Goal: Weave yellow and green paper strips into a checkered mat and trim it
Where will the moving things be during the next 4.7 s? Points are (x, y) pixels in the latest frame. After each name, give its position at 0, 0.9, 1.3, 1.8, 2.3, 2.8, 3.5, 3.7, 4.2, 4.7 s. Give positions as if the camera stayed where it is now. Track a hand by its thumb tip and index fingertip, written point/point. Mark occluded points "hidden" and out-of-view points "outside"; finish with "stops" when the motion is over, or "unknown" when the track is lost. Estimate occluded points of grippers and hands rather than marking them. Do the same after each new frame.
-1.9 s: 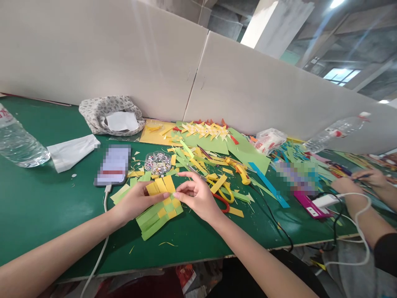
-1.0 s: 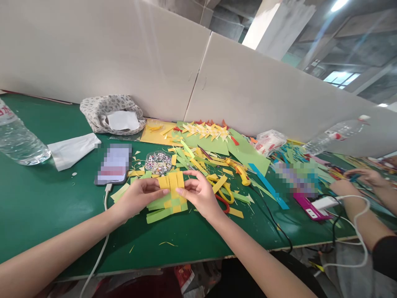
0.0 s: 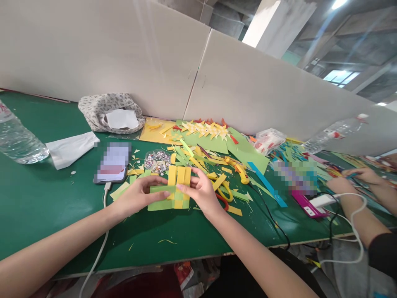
yellow and green woven paper mat: (174, 194) (181, 171) (166, 182) (168, 187) (170, 188) (171, 190) (167, 198) (170, 192) (173, 195) (172, 195)
left hand: (169, 191)/(169, 185) (152, 169)/(154, 160) (168, 188)/(165, 175) (168, 193)/(166, 179) (167, 196)/(168, 184) (167, 197)/(169, 187) (171, 194)/(170, 191) (172, 191)/(169, 183) (171, 196)/(169, 192) (171, 195)/(168, 191)
right hand: (177, 186)/(186, 170) (190, 177)/(194, 170) (174, 187)/(182, 180) (181, 180)/(187, 172) (180, 185)/(183, 176) (179, 190)/(179, 179) (173, 197)/(176, 175) (177, 187)/(181, 173) stops

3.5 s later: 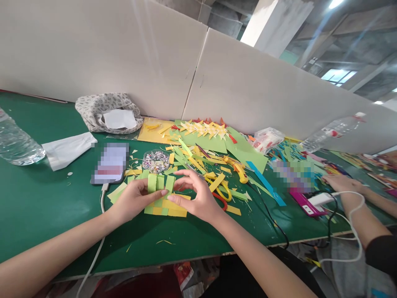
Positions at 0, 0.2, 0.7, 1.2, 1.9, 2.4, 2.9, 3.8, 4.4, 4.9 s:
yellow and green woven paper mat: (164, 199) (168, 193) (171, 196) (170, 196) (168, 195) (169, 194) (169, 194) (170, 197) (174, 185) (171, 195)
left hand: (169, 194)/(168, 191) (170, 191)/(167, 183) (169, 196)/(167, 193) (169, 196)/(166, 191) (169, 196)/(170, 189) (169, 195)/(169, 187) (169, 195)/(166, 183) (162, 190)/(165, 192) (148, 168)/(149, 177) (165, 189)/(162, 192)
right hand: (171, 197)/(174, 175) (175, 187)/(179, 173) (174, 187)/(180, 173) (175, 189)/(181, 172) (171, 192)/(178, 176) (173, 190)/(179, 175) (172, 191)/(178, 175) (170, 192)/(177, 178) (180, 183)/(186, 171) (174, 191)/(181, 173)

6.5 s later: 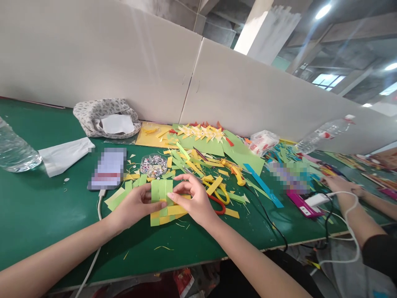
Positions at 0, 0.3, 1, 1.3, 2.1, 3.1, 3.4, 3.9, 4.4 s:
left hand: (169, 202)/(166, 194) (168, 201)/(163, 196) (166, 198)/(153, 202) (167, 199)/(159, 200) (167, 198)/(170, 191) (163, 190)/(162, 181) (156, 185)/(154, 176) (164, 201)/(162, 181) (166, 205)/(165, 184)
right hand: (170, 194)/(176, 181) (169, 196)/(174, 181) (169, 197)/(172, 184) (169, 196)/(173, 183) (169, 195)/(175, 181) (173, 189)/(178, 181) (176, 188)/(180, 178) (166, 206)/(171, 200) (172, 213)/(169, 208)

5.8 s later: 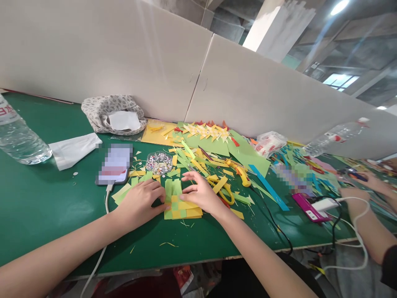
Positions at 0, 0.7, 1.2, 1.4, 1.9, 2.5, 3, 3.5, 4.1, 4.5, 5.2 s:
yellow and green woven paper mat: (177, 203) (172, 200) (173, 203) (173, 203) (172, 201) (175, 200) (174, 202) (173, 202) (171, 201) (169, 201) (167, 196)
left hand: (168, 203)/(162, 203) (173, 198)/(171, 201) (174, 205)/(173, 203) (174, 204)/(175, 200) (175, 199)/(175, 199) (173, 190)/(168, 199) (174, 199)/(167, 202) (174, 199)/(177, 195) (175, 201)/(167, 200) (174, 201)/(160, 202) (172, 192)/(170, 191)
right hand: (180, 196)/(184, 177) (177, 195)/(182, 175) (176, 193)/(179, 176) (175, 193)/(178, 178) (175, 193)/(180, 180) (176, 190)/(181, 176) (173, 191)/(178, 178) (177, 194)/(180, 178) (175, 192)/(179, 180) (174, 194)/(179, 179) (174, 198)/(179, 178)

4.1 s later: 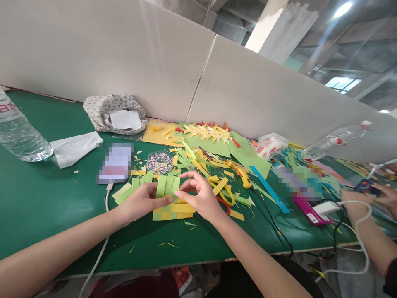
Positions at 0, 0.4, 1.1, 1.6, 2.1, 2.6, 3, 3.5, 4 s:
yellow and green woven paper mat: (171, 200) (169, 200) (167, 196) (167, 195) (169, 206) (172, 202) (174, 197) (176, 201) (177, 205)
left hand: (175, 201)/(167, 200) (174, 201)/(160, 201) (172, 191)/(170, 191) (174, 195)/(172, 190) (173, 201)/(154, 203) (172, 193)/(174, 196) (173, 194)/(173, 189) (171, 195)/(167, 195) (172, 196)/(168, 197)
right hand: (175, 192)/(180, 180) (174, 194)/(179, 179) (174, 198)/(180, 178) (175, 194)/(179, 177) (173, 197)/(177, 177) (177, 191)/(182, 175) (176, 195)/(180, 176) (175, 197)/(179, 176) (171, 199)/(175, 175)

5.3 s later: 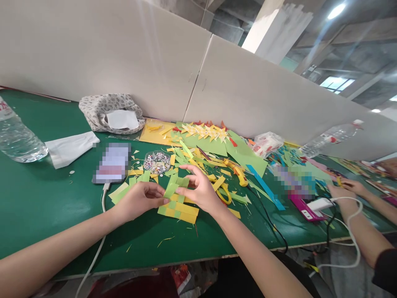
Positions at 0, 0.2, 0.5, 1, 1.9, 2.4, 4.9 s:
yellow and green woven paper mat: (177, 201) (177, 200) (174, 201) (171, 195) (169, 197) (165, 189) (159, 174)
left hand: (171, 202)/(164, 199) (170, 203)/(164, 199) (170, 206)/(161, 201) (170, 194)/(154, 198) (170, 201)/(165, 202) (170, 193)/(168, 189) unknown
right hand: (176, 189)/(180, 167) (176, 188)/(181, 168) (174, 188)/(180, 169) (176, 192)/(179, 171) (173, 189)/(177, 175) (172, 196)/(176, 173) (167, 192)/(159, 189)

